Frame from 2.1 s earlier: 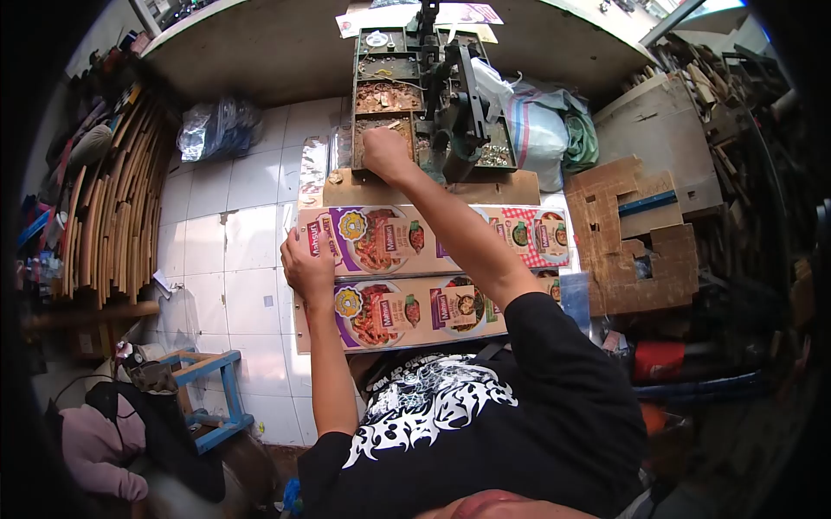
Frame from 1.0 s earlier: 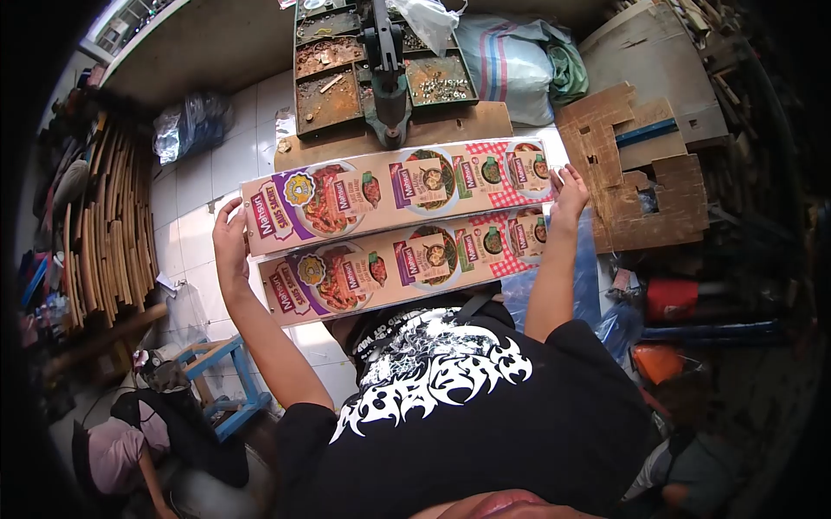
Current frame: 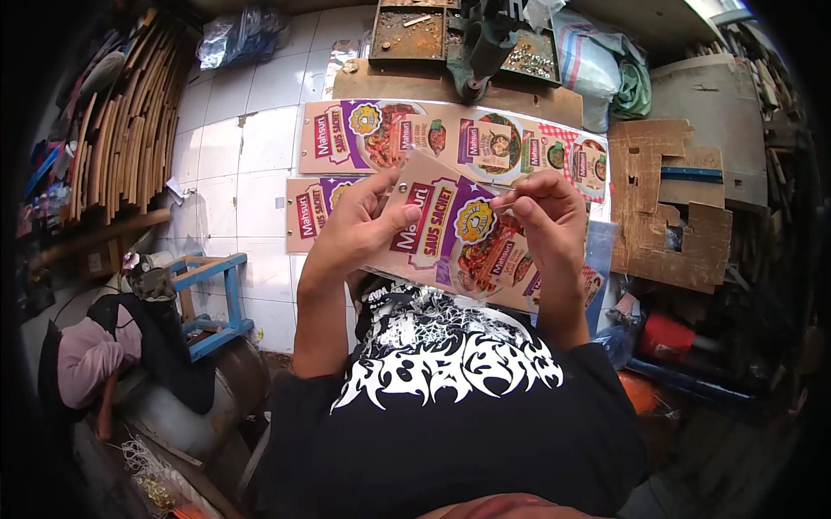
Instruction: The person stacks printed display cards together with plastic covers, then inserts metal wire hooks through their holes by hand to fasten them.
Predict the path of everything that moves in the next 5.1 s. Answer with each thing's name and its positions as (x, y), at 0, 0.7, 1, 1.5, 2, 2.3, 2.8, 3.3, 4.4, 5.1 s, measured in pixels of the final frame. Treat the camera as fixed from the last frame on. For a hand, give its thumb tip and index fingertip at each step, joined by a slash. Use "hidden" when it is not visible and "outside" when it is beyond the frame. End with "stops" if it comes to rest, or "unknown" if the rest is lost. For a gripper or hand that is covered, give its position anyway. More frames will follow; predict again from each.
printed display card with plastic cover: (483, 247) (458, 260) (459, 260) (461, 260) (456, 266) (445, 271) (444, 270) (436, 271) (428, 267) (432, 276)
bent metal wire hook: (504, 199) (453, 196) (460, 197) (453, 203) (443, 218) (437, 226) (437, 234) (429, 235) (426, 234) (432, 240)
left hand: (421, 209)/(426, 174) (427, 245)/(434, 207) (423, 247)/(428, 209) (424, 247)/(427, 211) (419, 253)/(427, 206) (418, 257)/(427, 209) (413, 264)/(426, 210) (406, 268)/(419, 213) (403, 263)/(410, 206) (409, 282)/(426, 225)
right hand: (517, 202)/(521, 189) (456, 212)/(452, 188) (468, 192)/(466, 176) (465, 212)/(471, 199) (454, 220)/(448, 202) (450, 232)/(443, 213) (448, 241)/(442, 221) (453, 252)/(436, 223) (433, 239)/(431, 218) (438, 249)/(437, 230)

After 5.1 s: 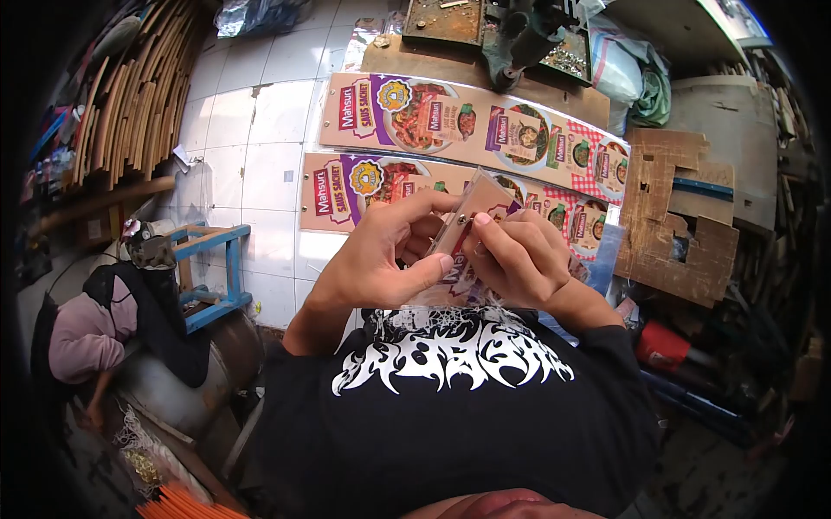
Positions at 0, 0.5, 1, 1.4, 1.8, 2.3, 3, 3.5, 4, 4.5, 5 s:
printed display card with plastic cover: (464, 262) (471, 266) (469, 263) (467, 261) (478, 261) (463, 260) (462, 257) (467, 261) (464, 262) (490, 252) (490, 251)
bent metal wire hook: (471, 224) (476, 229) (478, 226) (477, 221) (475, 217) (460, 215) (460, 209) (475, 203) (489, 197) (503, 191) (506, 202)
left hand: (442, 266)/(463, 209) (447, 262)/(470, 212) (441, 255)/(450, 224) (446, 253)/(455, 205) (433, 244)/(442, 218) (430, 242)/(436, 193) (430, 244)/(439, 203) (432, 254)/(441, 201) (429, 252)/(431, 205) (425, 247)/(435, 202) (417, 217)/(443, 200)
right hand: (473, 235)/(480, 214) (480, 239)/(482, 218) (481, 231)/(485, 212) (484, 226)/(475, 210) (480, 223)/(482, 205) (467, 227)/(471, 206) (473, 224)/(473, 200) (490, 243)/(475, 205) (482, 243)/(472, 205) (503, 199)/(506, 177) (500, 221)/(492, 200)

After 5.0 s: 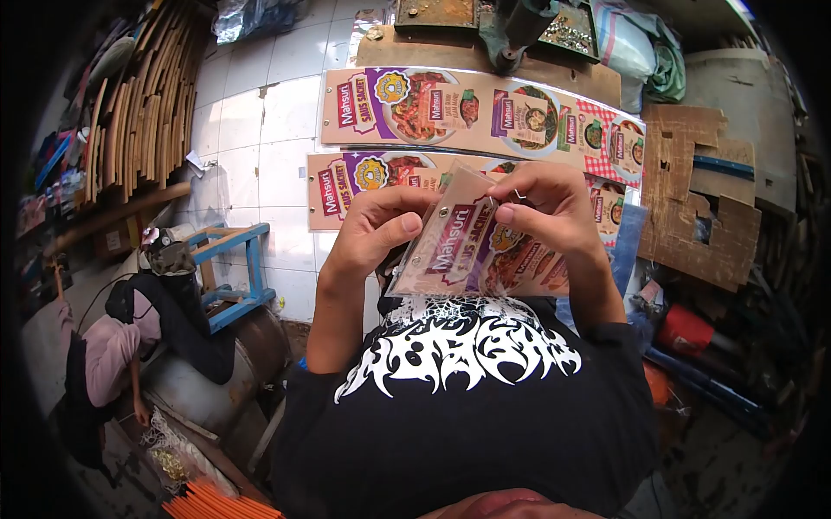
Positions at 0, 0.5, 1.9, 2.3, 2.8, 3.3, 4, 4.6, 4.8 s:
printed display card with plastic cover: (491, 249) (494, 251) (488, 253) (486, 253) (487, 251) (487, 253) (511, 265) (551, 314) (553, 315)
bent metal wire hook: (506, 196) (506, 196) (499, 197) (497, 196) (496, 195) (495, 195) (499, 203) (575, 306) (556, 325)
left hand: (410, 218)/(440, 196) (429, 212)/(442, 198) (436, 211)/(453, 207) (427, 206)/(448, 208) (400, 210)/(420, 201) (431, 246)/(433, 208) (427, 243)/(434, 215) (479, 264)/(482, 252) (494, 261)/(490, 251)
right hand: (500, 216)/(491, 194) (501, 214)/(492, 193) (496, 220)/(487, 196) (493, 219)/(484, 195) (492, 212)/(481, 191) (491, 214)/(482, 191) (499, 227)/(490, 203) (567, 324)/(576, 302) (552, 345)/(557, 325)

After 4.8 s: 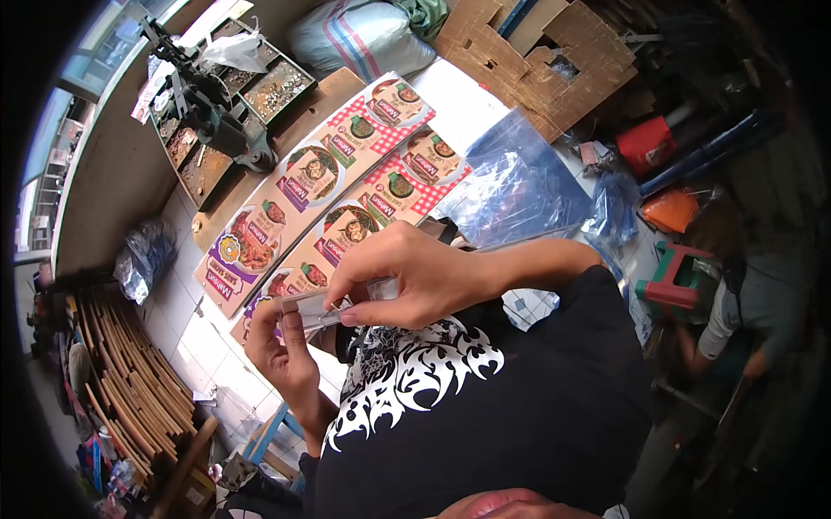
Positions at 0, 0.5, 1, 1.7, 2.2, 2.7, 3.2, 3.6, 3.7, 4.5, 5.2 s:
printed display card with plastic cover: (364, 296) (349, 363) (325, 357) (330, 357) (329, 354) (327, 350) (326, 348) (328, 346) (327, 342) (333, 351) (333, 348)
bent metal wire hook: (335, 308) (331, 338) (333, 351) (341, 348) (343, 344) (342, 345) (344, 350) (346, 353) (348, 351) (353, 360) (351, 358)
left hand: (291, 305)/(292, 300) (327, 358)/(321, 360) (319, 369)/(307, 366) (320, 367)/(307, 360) (322, 366)/(310, 359) (322, 364)/(309, 357) (320, 365)/(309, 359) (322, 372)/(313, 364) (320, 374)/(313, 365) (325, 373)/(324, 370) (327, 363)/(324, 369)
right hand: (354, 321)/(337, 306) (339, 351)/(321, 344) (339, 351)/(320, 348) (341, 346)/(326, 340) (340, 347)/(332, 341) (336, 350)/(330, 339) (338, 354)/(332, 343) (341, 357)/(336, 348) (342, 357)/(337, 345) (346, 368)/(343, 353) (343, 364)/(339, 351)

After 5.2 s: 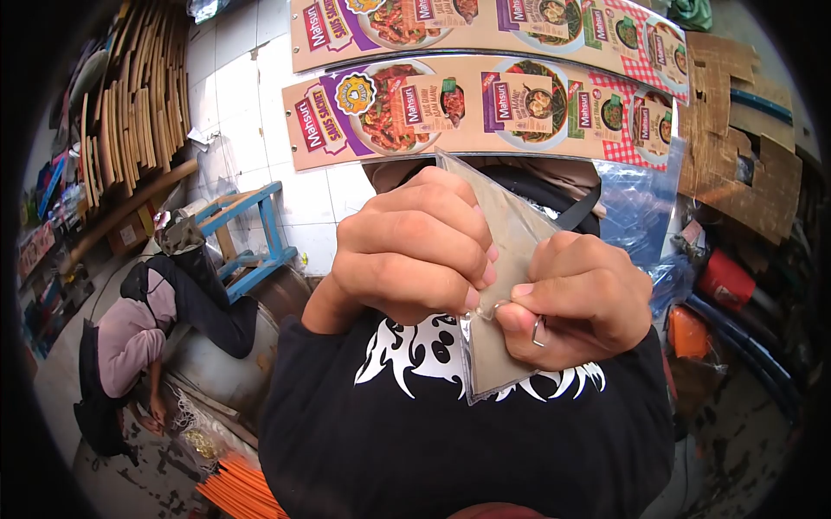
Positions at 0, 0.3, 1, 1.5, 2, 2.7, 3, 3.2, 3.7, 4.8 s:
printed display card with plastic cover: (508, 276) (512, 278) (512, 275) (504, 279) (497, 266) (499, 261) (495, 273) (494, 273) (500, 275) (498, 127)
bent metal wire hook: (523, 315) (525, 320) (532, 319) (539, 279) (522, 312) (518, 305) (527, 259) (535, 263) (533, 250) (591, 148)
left hand: (482, 294)/(469, 299) (480, 312)/(476, 299) (482, 307)/(473, 294) (479, 297)/(474, 287) (472, 296)/(460, 292) (473, 298)/(461, 292) (468, 306)/(459, 299) (465, 302)/(456, 295) (443, 322)/(459, 314) (423, 83)/(422, 67)
right hand: (490, 302)/(519, 293) (495, 305)/(524, 301) (493, 296)/(527, 296) (500, 270)/(540, 274) (486, 295)/(520, 288) (489, 288)/(520, 283) (498, 251)/(516, 246) (505, 256)/(528, 253) (495, 253)/(516, 246) (566, 159)/(569, 148)

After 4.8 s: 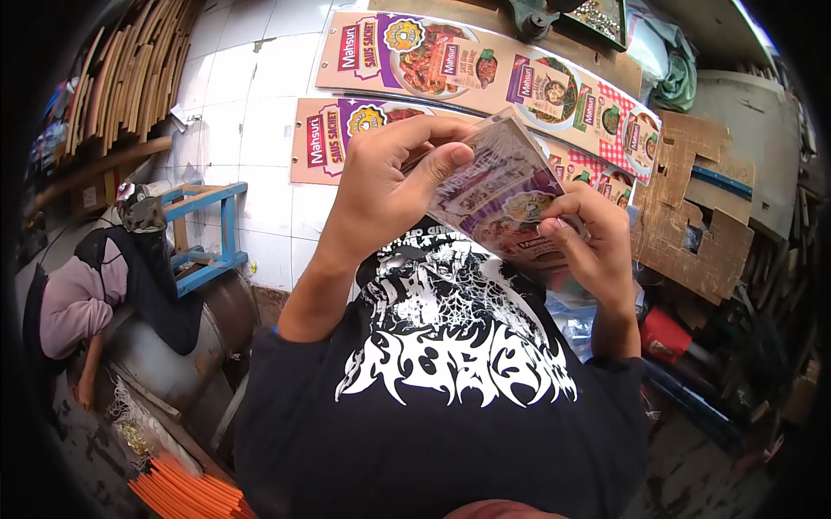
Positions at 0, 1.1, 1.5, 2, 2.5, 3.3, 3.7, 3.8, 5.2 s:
printed display card with plastic cover: (504, 197) (538, 189) (536, 201) (534, 207) (536, 222) (477, 331) (488, 329) (490, 331) (475, 332)
bent metal wire hook: (566, 223) (534, 228) (515, 232) (528, 252) (677, 183) (476, 283) (474, 274) (467, 277) (469, 263)
left hand: (462, 151)/(461, 136) (488, 226)/(491, 173) (493, 264)/(492, 195) (497, 297)/(496, 206) (466, 243)/(480, 197) (437, 293)/(429, 268) (447, 288)/(434, 265) (449, 288)/(432, 267) (425, 291)/(426, 258)
right hand: (545, 228)/(550, 220) (508, 206)/(532, 198) (505, 229)/(525, 219) (516, 242)/(533, 231) (684, 162)/(674, 158) (454, 286)/(465, 268) (453, 278)/(462, 265) (447, 279)/(456, 266) (442, 264)/(454, 255)

